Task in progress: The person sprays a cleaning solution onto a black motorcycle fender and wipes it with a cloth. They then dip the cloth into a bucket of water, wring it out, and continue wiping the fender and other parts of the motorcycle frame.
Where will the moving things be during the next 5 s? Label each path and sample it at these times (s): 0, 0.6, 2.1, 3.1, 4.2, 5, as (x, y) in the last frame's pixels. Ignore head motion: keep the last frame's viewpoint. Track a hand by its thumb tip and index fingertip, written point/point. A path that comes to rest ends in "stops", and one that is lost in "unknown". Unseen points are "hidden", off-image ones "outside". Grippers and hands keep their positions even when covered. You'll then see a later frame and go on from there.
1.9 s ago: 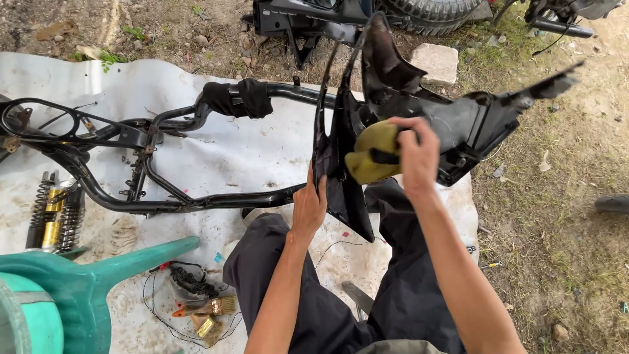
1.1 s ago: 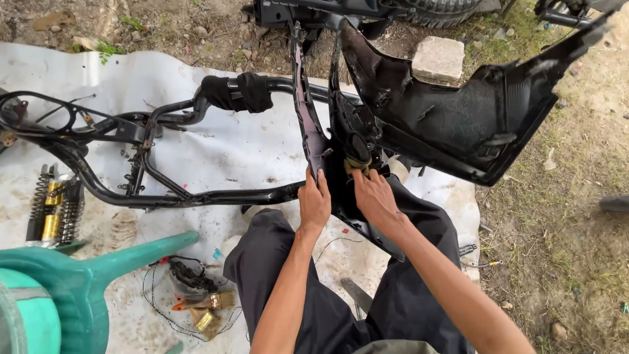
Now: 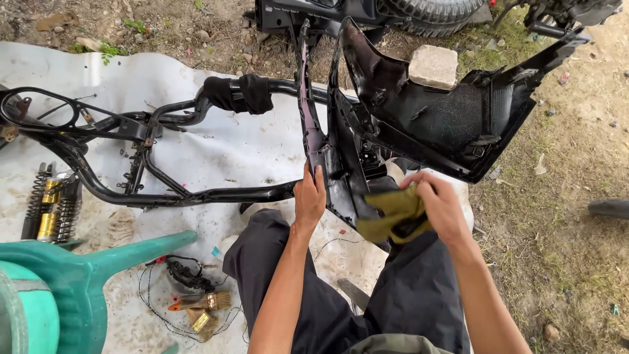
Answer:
olive-yellow cloth with black trim: (395, 214) (345, 161) (354, 187) (362, 192) (339, 134) (349, 166)
right hand: (414, 189)/(400, 191) (336, 188)/(337, 181) (343, 209)/(347, 191) (351, 211)/(348, 184) (357, 154)/(350, 132) (363, 167)/(357, 158)

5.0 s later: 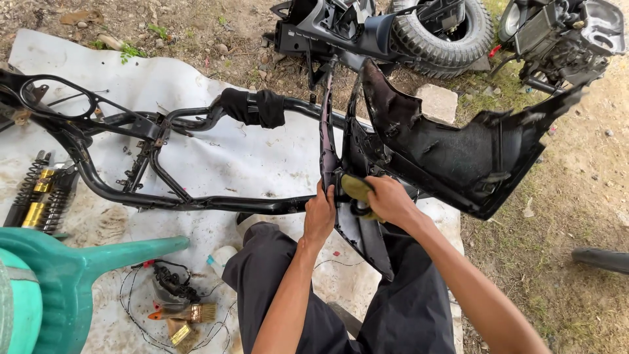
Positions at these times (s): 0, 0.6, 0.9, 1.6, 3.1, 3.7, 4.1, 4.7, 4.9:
black plastic motorcycle fender: (413, 155) (416, 165) (417, 162) (413, 163) (520, 123) (410, 142) (375, 159) (381, 167) (391, 160)
olive-yellow cloth with black trim: (358, 192) (419, 241) (393, 243) (428, 223) (559, 200) (488, 156) (419, 170) (403, 191) (404, 194)
left hand: (332, 188)/(323, 179) (331, 189)/(322, 180) (331, 187)/(323, 183) (329, 189)/(316, 182) (411, 213)/(408, 207) (439, 202)/(436, 203) (413, 188)/(406, 178) (402, 234)/(404, 236) (373, 250)/(374, 247)
right hand: (372, 194)/(366, 185) (433, 230)/(429, 226) (398, 238)/(402, 227) (453, 206)/(446, 208) (612, 169)/(613, 161) (462, 190)/(481, 178) (411, 198)/(411, 183) (397, 215)/(384, 200) (395, 217)/(380, 207)

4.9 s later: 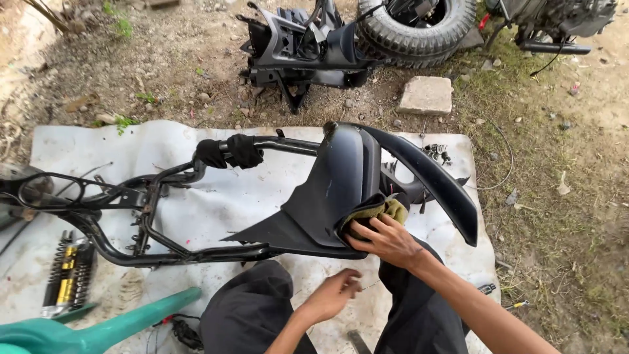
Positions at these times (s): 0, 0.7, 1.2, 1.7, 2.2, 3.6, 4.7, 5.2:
black plastic motorcycle fender: (344, 189) (351, 183) (347, 184) (350, 192) (343, 188) (357, 191) stops
olive-yellow cloth with black trim: (374, 216) (371, 236) (364, 236) (400, 256) (394, 276) (318, 298) outside outside
left hand: (357, 279)/(360, 273) (300, 246)/(282, 231) (294, 244)/(278, 232) (291, 242)/(276, 230) (316, 261)/(305, 241) (303, 301)/(300, 288) outside outside
right hand: (370, 242)/(349, 236) (369, 255)/(345, 249) (372, 258)/(349, 241) (413, 239)/(412, 228) (403, 263)/(401, 247) (337, 292)/(322, 261) outside outside

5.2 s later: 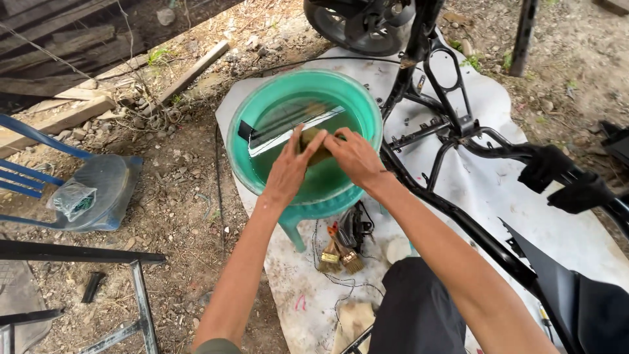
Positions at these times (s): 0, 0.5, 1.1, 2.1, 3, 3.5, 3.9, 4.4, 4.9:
olive-yellow cloth with black trim: (316, 145) (321, 178) (337, 131) (460, 157) outside outside outside outside outside
left hand: (301, 163)/(317, 133) (306, 182)/(317, 168) (324, 144)/(306, 120) (444, 163)/(474, 142) (477, 342)/(506, 344) outside (455, 341)/(454, 338) outside/(456, 350) outside/(476, 348)
right hand: (337, 154)/(326, 139) (339, 174)/(335, 174) (363, 120)/(355, 118) (446, 172)/(463, 141) outside/(498, 345) outside outside outside outside

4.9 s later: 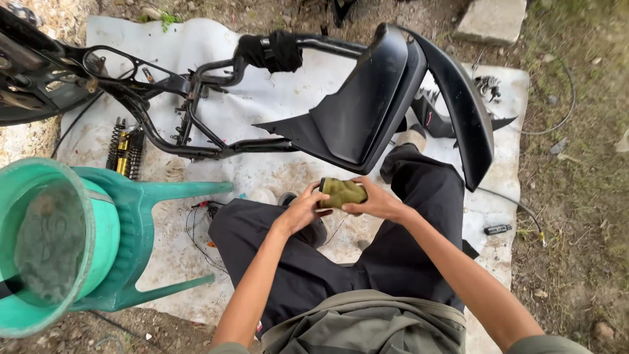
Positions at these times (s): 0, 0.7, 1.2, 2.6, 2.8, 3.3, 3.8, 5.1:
black plastic motorcycle fender: (378, 101) (378, 101) (378, 101) (380, 89) (384, 83) (385, 84) (381, 88) (383, 81)
olive-yellow cloth with black trim: (341, 194) (363, 195) (369, 185) (358, 116) (365, 114) (364, 118) (378, 77) (371, 100)
left hand: (328, 196)/(325, 181) (346, 191)/(352, 174) (352, 176)/(359, 162) (334, 123)/(325, 104) (336, 129)/(326, 111) (338, 131)/(326, 110) (350, 139)/(328, 112) (351, 140)/(328, 113)
right hand: (344, 209)/(351, 183) (374, 209)/(365, 187) (392, 182)/(385, 171) (353, 133)/(352, 105) (349, 134)/(353, 103) (339, 140)/(346, 110) (365, 88)/(370, 57) (356, 113)/(354, 89)

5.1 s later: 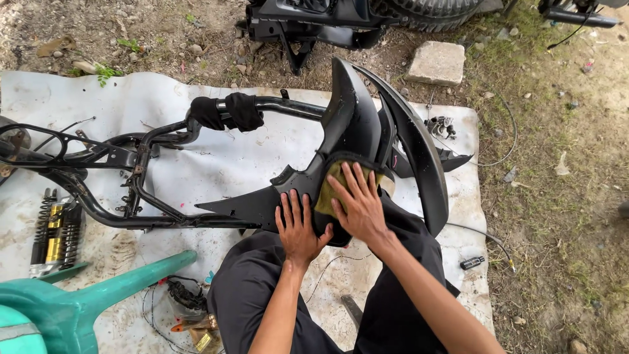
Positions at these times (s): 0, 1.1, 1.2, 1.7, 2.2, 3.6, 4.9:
black plastic motorcycle fender: (354, 149) (353, 153) (354, 152) (350, 160) (349, 162) (359, 151) (363, 155)
olive-yellow cloth with black trim: (349, 187) (342, 186) (344, 191) (346, 130) (350, 143) (340, 190) (330, 227)
left hand: (329, 222)/(303, 195) (329, 220)/(303, 195) (329, 220)/(304, 195) (326, 220)/(304, 195) (321, 218)/(303, 192) (289, 211)/(277, 205) (289, 213)/(280, 204)
right hand: (334, 199)/(330, 176) (324, 205)/(325, 178) (329, 211)/(328, 184) (334, 142)/(335, 114) (335, 155)/(338, 127) (327, 204)/(326, 178) (326, 241)/(308, 226)

